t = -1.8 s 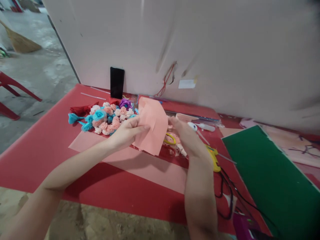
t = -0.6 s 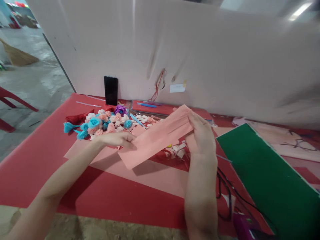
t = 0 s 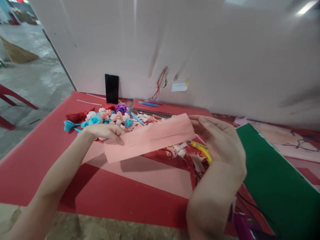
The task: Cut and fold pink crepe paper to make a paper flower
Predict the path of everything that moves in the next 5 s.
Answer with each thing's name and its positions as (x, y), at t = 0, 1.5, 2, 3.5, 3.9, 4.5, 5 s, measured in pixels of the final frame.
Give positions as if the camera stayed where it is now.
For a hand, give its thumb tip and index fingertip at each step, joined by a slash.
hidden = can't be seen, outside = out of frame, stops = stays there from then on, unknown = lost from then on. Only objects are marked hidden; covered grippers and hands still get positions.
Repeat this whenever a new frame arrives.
folded pink crepe paper: (150, 138) (148, 149) (131, 164) (168, 140) (163, 150) (160, 157) (167, 144)
right hand: (198, 116)/(191, 117) (180, 134)/(179, 132) (157, 149)/(146, 152) (199, 115)/(200, 114) (185, 119)/(186, 119) (174, 124)/(173, 124) unknown

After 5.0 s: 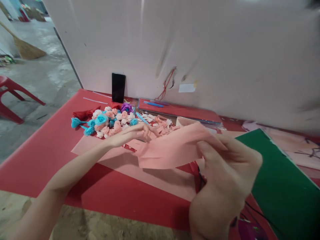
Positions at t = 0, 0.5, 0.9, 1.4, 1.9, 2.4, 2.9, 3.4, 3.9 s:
folded pink crepe paper: (175, 147) (168, 149) (173, 141) (168, 137) (159, 148) (152, 142) (152, 145) (152, 146) (149, 150)
left hand: (145, 134)/(146, 140) (150, 152)/(161, 124) (157, 168)/(166, 174) (164, 171)/(167, 170) (160, 154)/(153, 156) (157, 147)/(154, 153) (158, 147)/(149, 135) (155, 141)/(151, 149) (154, 144)/(136, 153)

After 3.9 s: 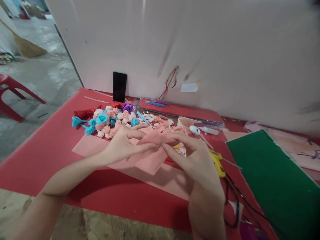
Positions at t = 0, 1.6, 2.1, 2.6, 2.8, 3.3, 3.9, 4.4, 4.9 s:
folded pink crepe paper: (151, 151) (179, 129) (178, 131) (164, 150) (161, 164) (170, 163) (161, 140) (163, 139) (159, 154)
left hand: (157, 145)/(138, 154) (147, 127)/(140, 123) (148, 130)/(151, 112) (149, 134)/(142, 144) (152, 148)/(147, 155) (153, 143)/(147, 151) (161, 145)/(142, 152) (150, 136)/(150, 145) (140, 140)/(150, 153)
right hand: (163, 145)/(161, 145) (196, 136)/(218, 153) (194, 137)/(206, 146) (177, 148)/(174, 141) (161, 148)/(160, 148) (167, 136)/(166, 139) (168, 129)/(167, 122) (164, 140)/(162, 135) (172, 144)/(165, 152)

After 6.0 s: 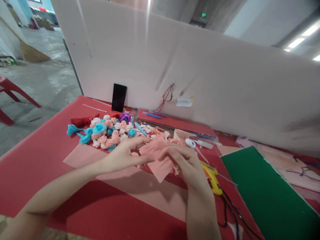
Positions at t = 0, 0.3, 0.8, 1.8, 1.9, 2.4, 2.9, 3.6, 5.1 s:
folded pink crepe paper: (158, 157) (157, 168) (140, 144) (158, 171) (160, 169) (160, 163) (178, 162) hidden (196, 131)
long pink crepe paper strip: (129, 180) (129, 180) (129, 180) (129, 180) (129, 180) (129, 180) (145, 159) (132, 157) (157, 176)
left hand: (154, 158)/(154, 146) (153, 157)/(151, 159) (136, 128)/(131, 137) (153, 162)/(154, 170) (152, 163)/(153, 173) (157, 162)/(145, 171) (155, 173)/(156, 178) (133, 152)/(137, 150) (107, 164)/(108, 167)
right hand: (167, 146)/(158, 161) (160, 154)/(160, 173) (175, 153)/(169, 166) (157, 150)/(155, 159) (162, 148)/(160, 155) (166, 144)/(161, 154) (176, 146)/(176, 149) unknown

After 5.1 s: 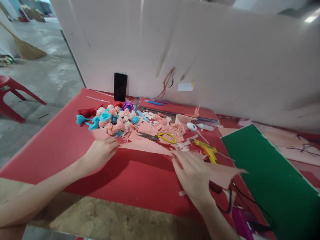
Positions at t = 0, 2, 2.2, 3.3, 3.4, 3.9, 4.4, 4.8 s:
long pink crepe paper strip: (160, 153) (129, 162) (128, 165) (116, 184) (113, 183) (114, 188) (112, 185) (116, 168)
right hand: (176, 156)/(168, 154) (175, 143)/(171, 139) (177, 148)/(174, 144) (192, 191)/(190, 196) (192, 198)/(189, 204) (175, 177)/(169, 177) (168, 172)/(166, 168) (167, 161)/(166, 157)

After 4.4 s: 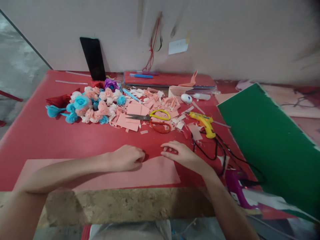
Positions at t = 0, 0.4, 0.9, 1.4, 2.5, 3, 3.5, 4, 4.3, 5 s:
long pink crepe paper strip: (102, 177) (104, 160) (106, 158) (101, 165) (97, 149) (98, 148) (104, 151) stops
scissors with yellow and red handles: (150, 119) (150, 119) (150, 119) (150, 119) (150, 119) (150, 119) (150, 119) (150, 119) (150, 118) (166, 141)
left hand: (139, 161)/(139, 164) (134, 142)/(138, 134) (145, 130)/(145, 129) (132, 143)/(136, 145) (128, 154)/(133, 151) (130, 156)/(135, 155) (128, 157)/(136, 155) (118, 158)/(127, 155) (116, 156)/(122, 151) (122, 147)/(122, 144)
right hand: (162, 152)/(161, 147) (161, 141)/(160, 137) (160, 142)/(161, 142) (151, 151)/(145, 145) (148, 160)/(140, 158) (157, 154)/(153, 143) (171, 131)/(166, 122) (160, 121)/(150, 114) (159, 122)/(148, 114) (173, 142)/(163, 132)

